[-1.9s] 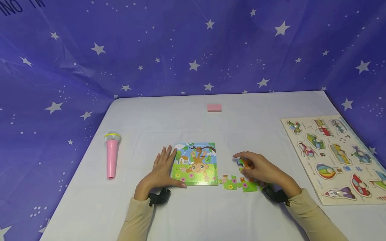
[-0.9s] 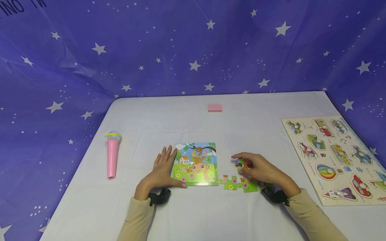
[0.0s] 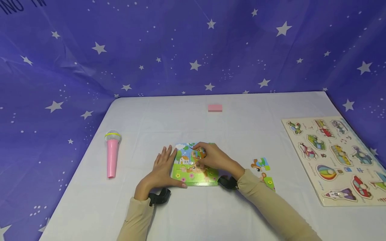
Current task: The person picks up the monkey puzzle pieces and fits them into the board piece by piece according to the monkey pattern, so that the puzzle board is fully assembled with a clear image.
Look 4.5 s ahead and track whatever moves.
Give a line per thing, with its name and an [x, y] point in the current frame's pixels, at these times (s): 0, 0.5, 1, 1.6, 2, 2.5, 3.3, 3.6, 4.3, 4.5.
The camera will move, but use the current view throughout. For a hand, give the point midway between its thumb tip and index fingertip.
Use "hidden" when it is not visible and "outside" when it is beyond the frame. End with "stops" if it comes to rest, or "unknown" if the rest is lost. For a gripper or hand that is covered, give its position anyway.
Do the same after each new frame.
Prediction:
monkey puzzle piece with left half of face: [200, 154] [194, 158] [195, 159] stops
right hand: [194, 157] [188, 161] [188, 161] [194, 175] [195, 179] stops

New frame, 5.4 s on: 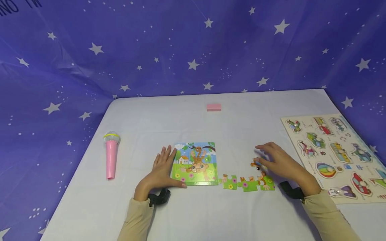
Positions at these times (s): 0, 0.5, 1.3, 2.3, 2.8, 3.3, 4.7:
monkey puzzle piece with eye and blue sky: [259, 165] [260, 164] [260, 163] [259, 164] [249, 162] [215, 161] [207, 161]
right hand: [255, 155] [266, 161] [266, 164] [262, 164] [250, 163] [216, 161] [206, 162]

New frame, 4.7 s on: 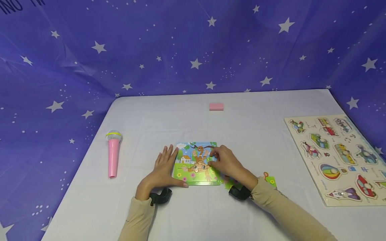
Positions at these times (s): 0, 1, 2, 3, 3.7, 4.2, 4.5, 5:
right hand: [208, 162] [198, 178] [221, 168] [227, 181] [226, 184] [227, 184] [225, 185] [225, 188]

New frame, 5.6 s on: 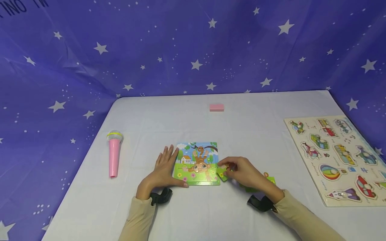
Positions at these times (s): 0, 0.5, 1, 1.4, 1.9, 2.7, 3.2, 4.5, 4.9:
green corner puzzle piece with yellow and pink flowers: [223, 173] [201, 167] [184, 171] [183, 172] stops
right hand: [221, 171] [199, 164] [183, 167] [180, 168] [179, 172] [185, 174] [186, 187] [198, 184] [228, 177]

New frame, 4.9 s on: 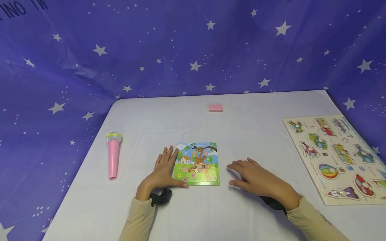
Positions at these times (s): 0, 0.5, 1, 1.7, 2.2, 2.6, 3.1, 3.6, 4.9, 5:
green edge puzzle piece with pink flower: [250, 184] [250, 184] [249, 186] [249, 187] [250, 188] [249, 189] [249, 189] [233, 179] [197, 174] [196, 174]
right hand: [228, 177] [247, 179] [249, 187] [250, 191] [250, 193] [248, 192] [246, 191] [232, 180] [194, 172] [194, 173]

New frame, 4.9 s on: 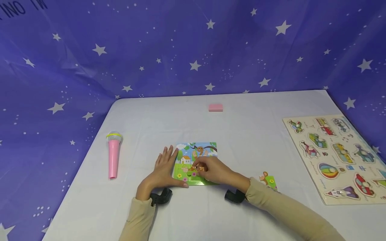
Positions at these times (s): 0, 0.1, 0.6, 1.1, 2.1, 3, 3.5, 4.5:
right hand: [194, 172] [194, 173] [192, 175] [198, 179] [198, 193] [200, 195] [220, 178] [269, 176]

